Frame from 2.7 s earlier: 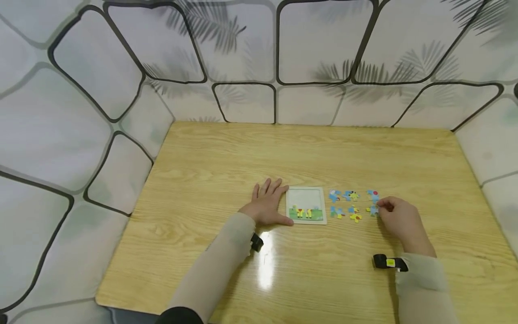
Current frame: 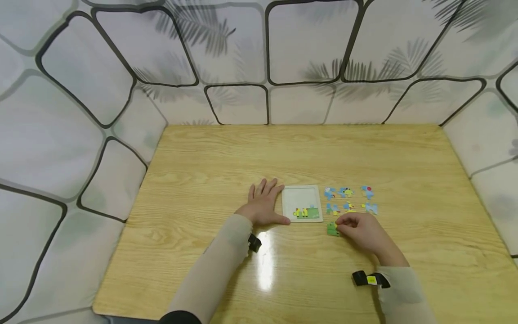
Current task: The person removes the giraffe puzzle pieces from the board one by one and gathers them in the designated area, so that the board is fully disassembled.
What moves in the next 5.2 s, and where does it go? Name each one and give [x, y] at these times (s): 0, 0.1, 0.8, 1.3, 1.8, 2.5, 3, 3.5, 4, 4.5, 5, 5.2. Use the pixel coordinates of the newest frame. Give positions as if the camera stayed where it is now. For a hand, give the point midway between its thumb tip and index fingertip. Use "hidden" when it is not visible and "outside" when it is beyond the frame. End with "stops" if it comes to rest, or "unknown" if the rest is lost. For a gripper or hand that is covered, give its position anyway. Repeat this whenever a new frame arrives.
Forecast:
green puzzle piece with yellow giraffe legs: [302, 212] [302, 212] [302, 212] [299, 212] [300, 211] [323, 213] [350, 228] [353, 231] hidden hidden hidden hidden
right hand: [336, 226] [338, 229] [311, 215] [296, 213] [297, 212] [326, 208] [350, 224] [352, 226] [327, 217] [309, 212] stops

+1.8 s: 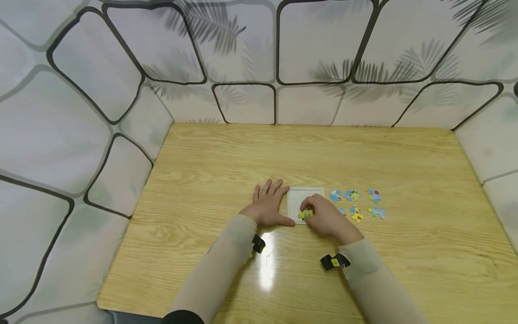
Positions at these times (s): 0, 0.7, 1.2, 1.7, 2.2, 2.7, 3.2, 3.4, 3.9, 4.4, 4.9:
green puzzle piece with yellow giraffe legs: [306, 213] [329, 216] [357, 233] [359, 235] hidden hidden hidden hidden hidden hidden [361, 235]
plain green corner puzzle piece: [318, 215] [318, 215] [318, 215] [318, 215] [318, 215] [318, 215] [315, 215] [316, 215] [318, 215] [328, 218] [378, 234]
right hand: [303, 215] [332, 212] [357, 228] [359, 230] [333, 221] [315, 214] [314, 216] [314, 217] [314, 216] [329, 213] [377, 225]

